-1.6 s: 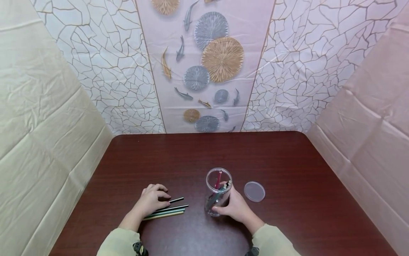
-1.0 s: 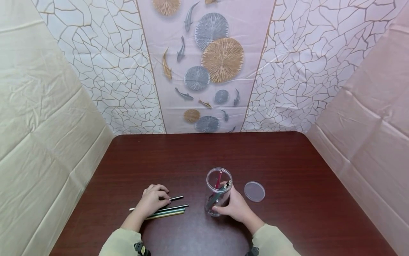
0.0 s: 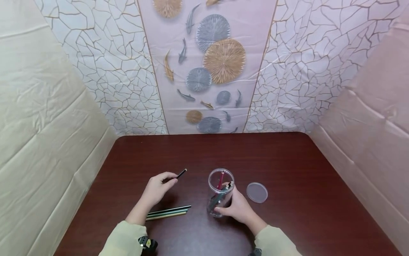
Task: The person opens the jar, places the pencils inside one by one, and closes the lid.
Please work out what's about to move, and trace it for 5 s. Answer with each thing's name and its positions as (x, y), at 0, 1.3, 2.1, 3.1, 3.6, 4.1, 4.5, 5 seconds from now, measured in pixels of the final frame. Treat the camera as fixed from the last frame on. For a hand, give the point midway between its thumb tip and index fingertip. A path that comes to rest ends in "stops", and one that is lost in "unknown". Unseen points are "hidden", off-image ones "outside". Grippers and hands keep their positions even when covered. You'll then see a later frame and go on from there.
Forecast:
black pencil with yellow stripe: (167, 184) (181, 165) (187, 156) (205, 164) (214, 173) (221, 178) (222, 179) hidden
left hand: (182, 178) (183, 156) (185, 148) (207, 154) (221, 164) (229, 171) (230, 173) (224, 173)

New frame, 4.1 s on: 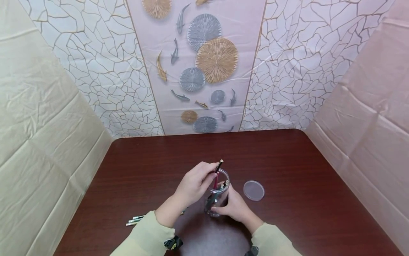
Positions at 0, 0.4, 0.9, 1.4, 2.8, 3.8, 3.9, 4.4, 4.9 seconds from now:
black pencil with thin stripe: (160, 212) (160, 212) (160, 212) (160, 212) (160, 212) (158, 211) (158, 211) (162, 194) (168, 184)
left hand: (222, 170) (224, 172) (218, 172) (208, 174) (181, 204) (177, 208) (177, 207) (177, 190) (180, 174)

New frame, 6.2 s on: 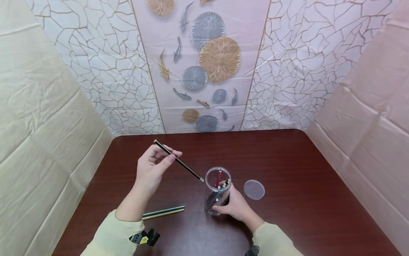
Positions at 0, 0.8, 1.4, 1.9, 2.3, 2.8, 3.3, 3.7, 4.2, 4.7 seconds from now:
black pencil with thin stripe: (179, 161) (202, 170) (211, 178) hidden hidden hidden hidden hidden hidden hidden
left hand: (179, 154) (205, 164) (215, 172) (216, 176) (208, 178) (192, 186) (185, 197) (182, 202) (178, 207) (179, 198)

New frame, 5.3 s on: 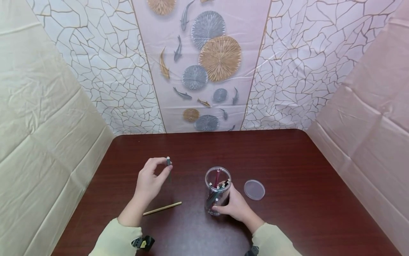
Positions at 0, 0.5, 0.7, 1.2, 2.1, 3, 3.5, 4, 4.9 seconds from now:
green pencil: (169, 170) (176, 164) (175, 161) (186, 164) (205, 171) hidden hidden hidden hidden
left hand: (175, 164) (171, 156) (169, 153) (178, 155) (204, 162) (220, 174) (206, 174) (193, 180) (181, 198)

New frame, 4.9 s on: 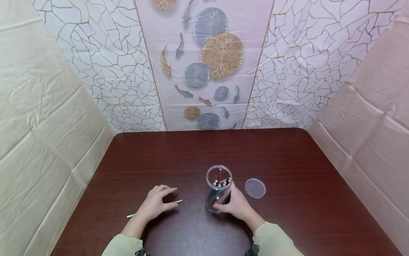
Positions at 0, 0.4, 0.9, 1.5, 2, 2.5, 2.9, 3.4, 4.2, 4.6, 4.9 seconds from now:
yellow pencil: (155, 208) (155, 208) (156, 209) (157, 205) (161, 196) (166, 194) (172, 189) (177, 181) (182, 166) (184, 161) (185, 157)
left hand: (182, 196) (180, 199) (178, 203) (179, 198) (179, 190) (180, 178) (181, 174) (180, 169) (181, 153) (180, 148) (180, 147)

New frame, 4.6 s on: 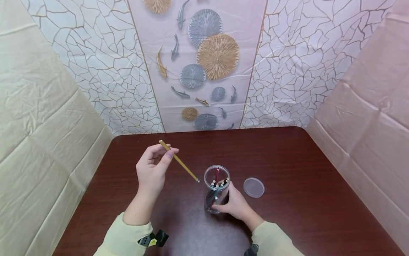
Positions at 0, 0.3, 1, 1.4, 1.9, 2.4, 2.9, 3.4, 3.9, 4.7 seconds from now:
yellow pencil: (180, 161) (181, 158) (197, 162) (205, 165) (210, 171) (214, 177) (224, 181) hidden hidden hidden
left hand: (176, 149) (175, 148) (192, 152) (200, 155) (209, 162) (214, 166) (208, 170) (213, 179) (217, 183) (220, 185)

